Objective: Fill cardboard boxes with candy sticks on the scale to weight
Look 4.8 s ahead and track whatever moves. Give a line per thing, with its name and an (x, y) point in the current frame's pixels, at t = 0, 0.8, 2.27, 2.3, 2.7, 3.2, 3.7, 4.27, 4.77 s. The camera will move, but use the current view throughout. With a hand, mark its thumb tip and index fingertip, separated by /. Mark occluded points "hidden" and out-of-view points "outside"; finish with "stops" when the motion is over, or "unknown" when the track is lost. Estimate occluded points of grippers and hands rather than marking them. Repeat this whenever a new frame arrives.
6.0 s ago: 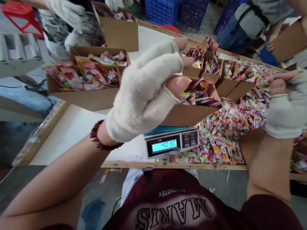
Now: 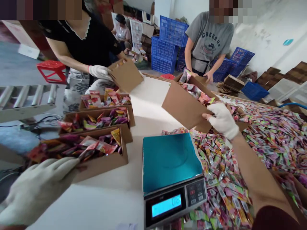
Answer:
cardboard box of candy sticks: (79, 155) (88, 155) stops
cardboard box of candy sticks: (189, 102) (188, 151) (188, 151) (188, 151) (188, 151) (188, 151) (188, 151) (184, 151) (162, 152)
bunch of candy sticks: hidden hidden (257, 160) (264, 156) hidden hidden hidden hidden hidden
small bunch of candy sticks: hidden hidden hidden hidden hidden (216, 158) (234, 146) hidden hidden
left hand: (78, 164)/(82, 162) (168, 185)/(151, 116) (174, 162)/(168, 120) (175, 161)/(169, 119) (153, 155)/(143, 121) (174, 170)/(174, 136) (206, 172)/(223, 148) (180, 167)/(182, 166) unknown
right hand: (203, 115)/(203, 113) (208, 149)/(207, 134) (255, 152)/(252, 147) (262, 146)/(260, 142) (221, 139)/(220, 127) (215, 162)/(215, 161) (232, 155)/(228, 153) (208, 121)/(207, 117) (195, 112)/(198, 111)

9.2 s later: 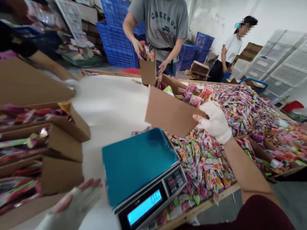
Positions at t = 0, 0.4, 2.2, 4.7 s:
cardboard box of candy sticks: (177, 107) (134, 159) stops
wrapped candy stick: hidden hidden (199, 170) (144, 143)
right hand: (192, 116)/(194, 113) (172, 155)/(168, 145) (201, 175)/(198, 172) (225, 152)/(229, 141)

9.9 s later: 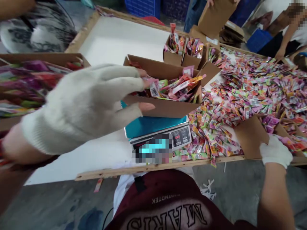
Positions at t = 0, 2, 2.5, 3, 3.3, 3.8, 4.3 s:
cardboard box of candy sticks: (166, 88) (14, 107) outside stops
cardboard box of spare candy sticks: (266, 136) (272, 141) (272, 141) (272, 141) (272, 141) (272, 141) (261, 137)
bunch of candy sticks: hidden (216, 123) (223, 75) hidden hidden hidden hidden
green candy stick: hidden hidden hidden (217, 125) (236, 102) hidden hidden
left hand: (148, 105)/(148, 84) (72, 93)/(66, 76) (156, 83)/(155, 61) (129, 79)/(135, 65) (187, 80)/(183, 69) (149, 83)/(158, 69) (185, 84)/(184, 81)
right hand: (262, 142)/(266, 139) (212, 127)/(214, 124) (213, 82)/(219, 67) (214, 124)/(213, 125) (223, 102)/(220, 97) (233, 110)/(243, 96) unknown

